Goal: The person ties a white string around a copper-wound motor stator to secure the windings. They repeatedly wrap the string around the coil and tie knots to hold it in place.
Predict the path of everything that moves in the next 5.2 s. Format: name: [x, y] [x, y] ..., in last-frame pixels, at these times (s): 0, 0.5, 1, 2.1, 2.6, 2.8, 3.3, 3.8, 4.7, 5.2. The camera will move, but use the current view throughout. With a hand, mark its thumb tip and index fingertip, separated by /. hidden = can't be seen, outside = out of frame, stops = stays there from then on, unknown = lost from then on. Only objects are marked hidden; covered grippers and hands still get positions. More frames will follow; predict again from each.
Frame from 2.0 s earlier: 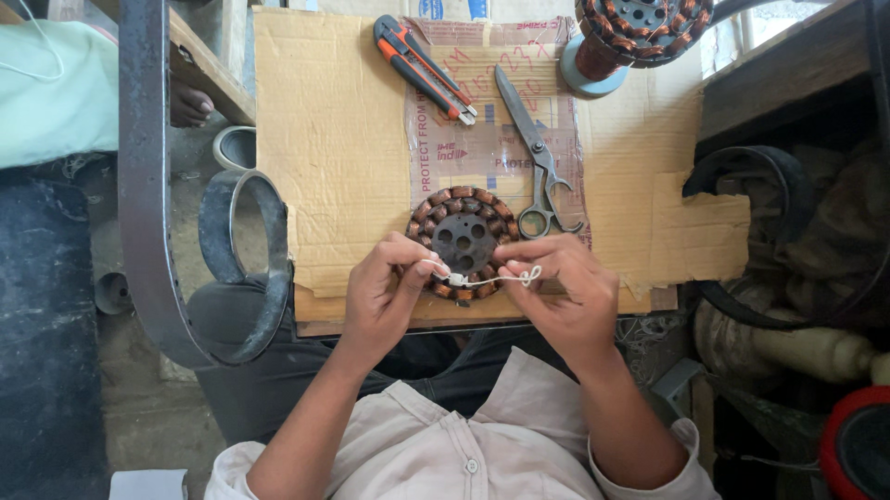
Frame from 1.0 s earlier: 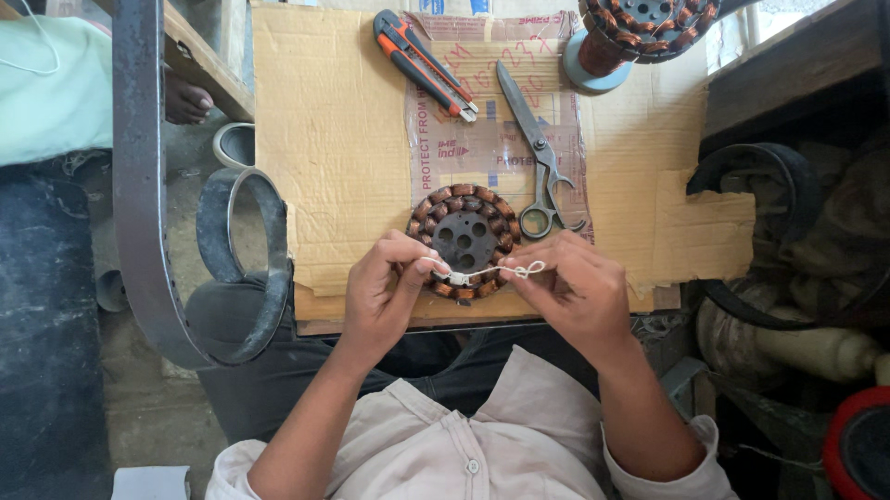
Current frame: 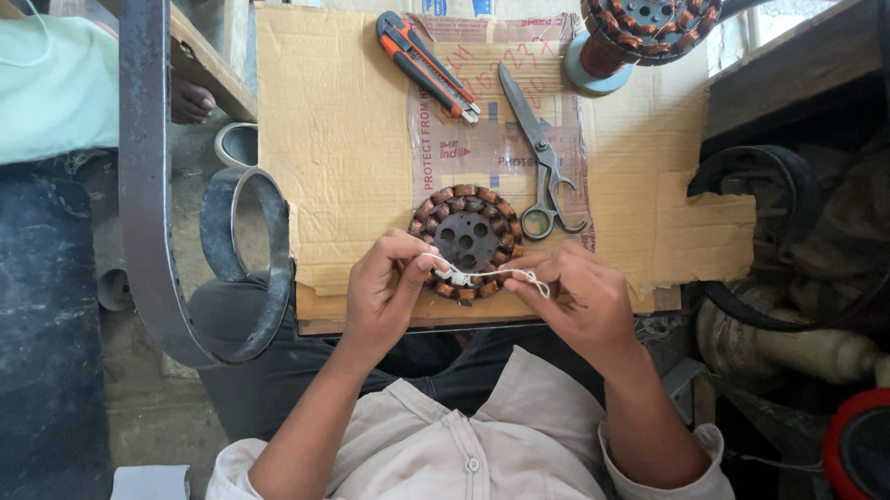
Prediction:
white string: [487, 274] [481, 263] [460, 248] [457, 244] [462, 240] [456, 243] [463, 257] [450, 256] [494, 392] [498, 402]
left hand: [428, 259]/[428, 257] [428, 260]/[429, 258] [424, 258]/[425, 255] [424, 255]/[425, 253] [425, 256]/[426, 254] [425, 257]/[427, 255] [427, 256]/[429, 255] [429, 255]/[430, 254] [461, 273]/[455, 266] [472, 309]/[482, 299]
right hand: [509, 282]/[535, 287] [507, 263]/[512, 249] [485, 248]/[489, 240] [494, 271]/[476, 243] [482, 257]/[479, 240] [480, 261]/[474, 245] [479, 312]/[482, 278] [488, 309]/[504, 298] [622, 421]/[594, 440] [661, 416]/[631, 440]

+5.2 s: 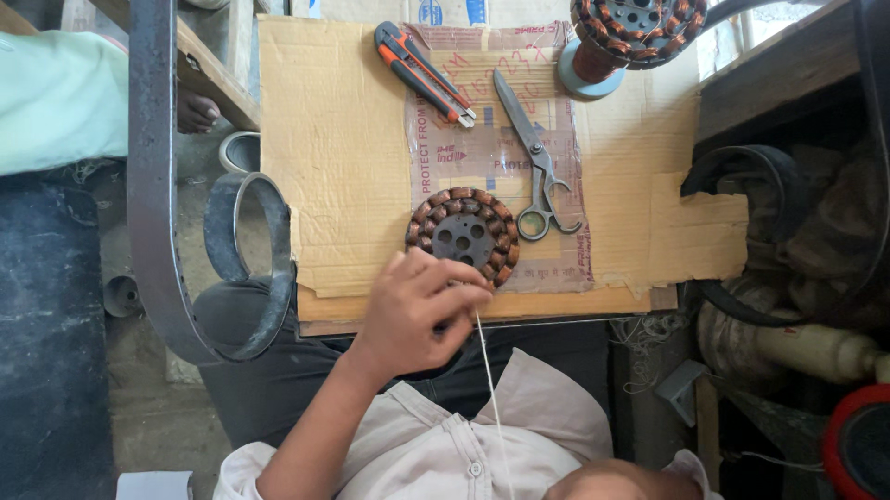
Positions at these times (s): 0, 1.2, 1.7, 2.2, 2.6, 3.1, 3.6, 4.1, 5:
white string: [492, 396] [489, 162] [487, 163] [485, 164] [483, 165] [484, 163] [485, 163] [485, 163] [478, 180]
left hand: [467, 308]/[476, 298] [463, 277]/[457, 257] [473, 287]/[460, 260] [481, 290]/[472, 278] [483, 289]/[478, 280] [483, 290]/[477, 280] [483, 292]/[482, 281] [487, 296]/[486, 285] [488, 284]/[486, 276]
right hand: [647, 404]/[620, 429] outside unknown

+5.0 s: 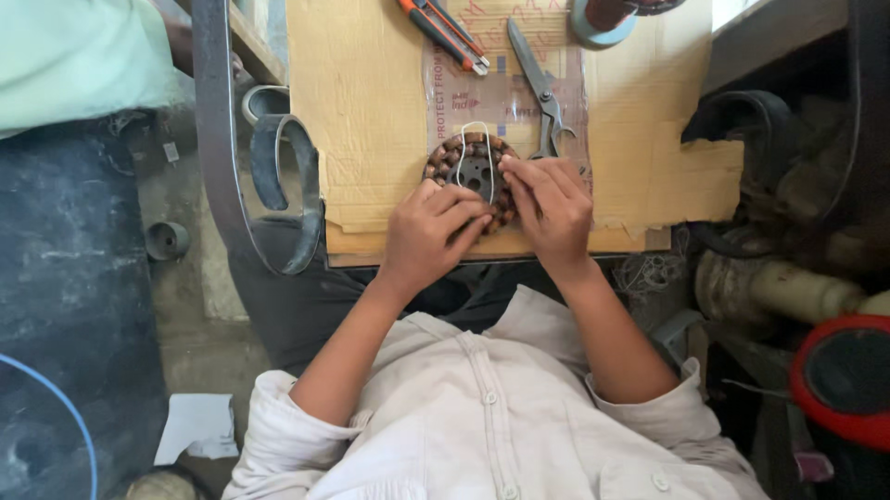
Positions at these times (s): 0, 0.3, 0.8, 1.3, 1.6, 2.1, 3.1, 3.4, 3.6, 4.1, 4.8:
white string: [476, 125] [485, 138] [475, 136] [477, 132] [474, 132] [475, 137] [478, 132] [478, 131] [478, 133] [479, 150] [480, 158]
left hand: [484, 222]/[482, 215] [489, 218]/[488, 212] [492, 215]/[485, 206] [487, 209]/[480, 201] [494, 214]/[479, 196] [490, 214]/[477, 200] [498, 213]/[477, 193] stops

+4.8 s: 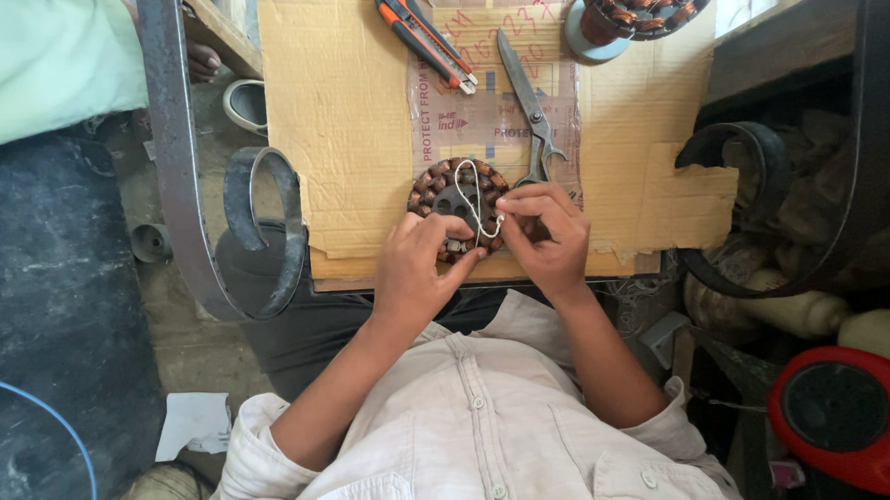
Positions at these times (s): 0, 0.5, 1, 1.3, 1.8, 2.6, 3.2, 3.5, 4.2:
white string: [470, 197] [470, 203] [471, 210] [474, 212] [472, 211] [456, 241] [459, 222] stops
left hand: [483, 253]/[463, 234] [479, 250]/[466, 231] [462, 250]/[450, 243] [460, 245]/[448, 238] [460, 246]/[463, 229] [456, 269]/[453, 261] [457, 253]/[454, 244] stops
right hand: [502, 211]/[505, 203] [497, 215]/[500, 208] [490, 222]/[495, 215] [487, 226]/[500, 222] [484, 230]/[495, 224] [477, 263]/[488, 256] [481, 241]/[495, 239] [483, 237]/[495, 233] [490, 245]/[500, 242]

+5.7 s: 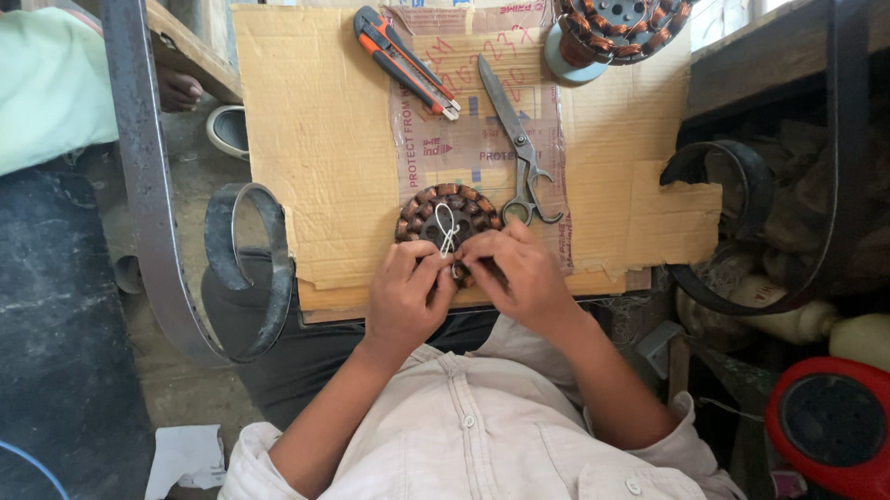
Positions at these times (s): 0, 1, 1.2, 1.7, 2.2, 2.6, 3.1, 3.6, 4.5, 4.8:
white string: [448, 233] [449, 236] [454, 236] [465, 248] [483, 286] [479, 301] [468, 317] stops
left hand: [445, 270]/[447, 257] [446, 265]/[450, 251] [448, 272]/[464, 250] [442, 255]/[471, 214] [444, 257]/[448, 230] [461, 275]/[460, 248] [461, 273]/[459, 251] [457, 267]/[455, 256] [461, 268]/[461, 260] [463, 268]/[462, 260]
right hand: [466, 264]/[472, 253] [463, 288]/[468, 272] [466, 284]/[471, 273] [520, 309]/[512, 308] [516, 336]/[526, 300] [504, 350]/[505, 338] [482, 376]/[484, 366] [468, 382]/[473, 372] [474, 383]/[478, 377] [474, 385]/[481, 380]

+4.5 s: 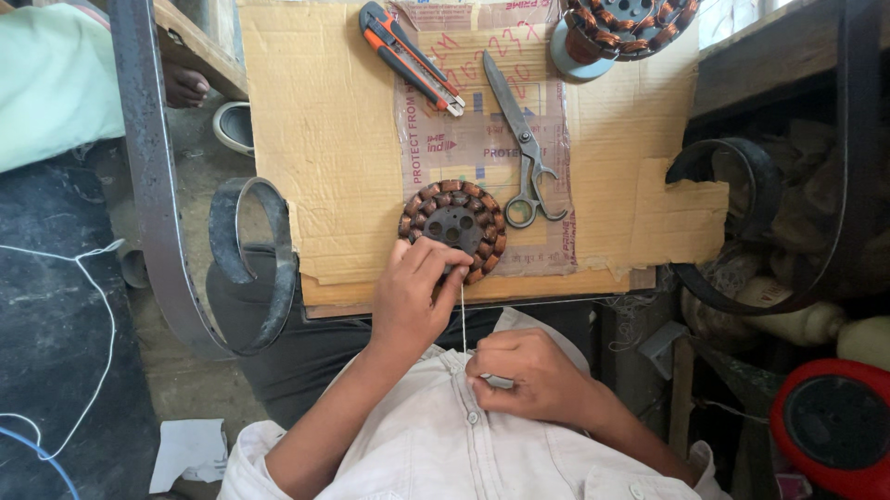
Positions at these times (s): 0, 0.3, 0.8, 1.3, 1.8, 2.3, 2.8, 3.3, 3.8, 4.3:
white string: [463, 317] [464, 319] [474, 329] [486, 301] [476, 270] [449, 202] [440, 207] stops
left hand: [462, 269]/[463, 261] [464, 269]/[463, 261] [448, 303]/[469, 288] [460, 302]/[458, 302] [452, 272]/[458, 279] [432, 224]/[439, 208] [413, 214]/[416, 197] stops
right hand: [475, 385]/[478, 379] [474, 387]/[482, 382] [492, 376]/[497, 371] [588, 297]/[572, 267] [552, 282]/[552, 273] [499, 264]/[500, 254] [481, 258]/[480, 249] [471, 260]/[474, 248] [474, 249]/[474, 243] [473, 248]/[473, 242]

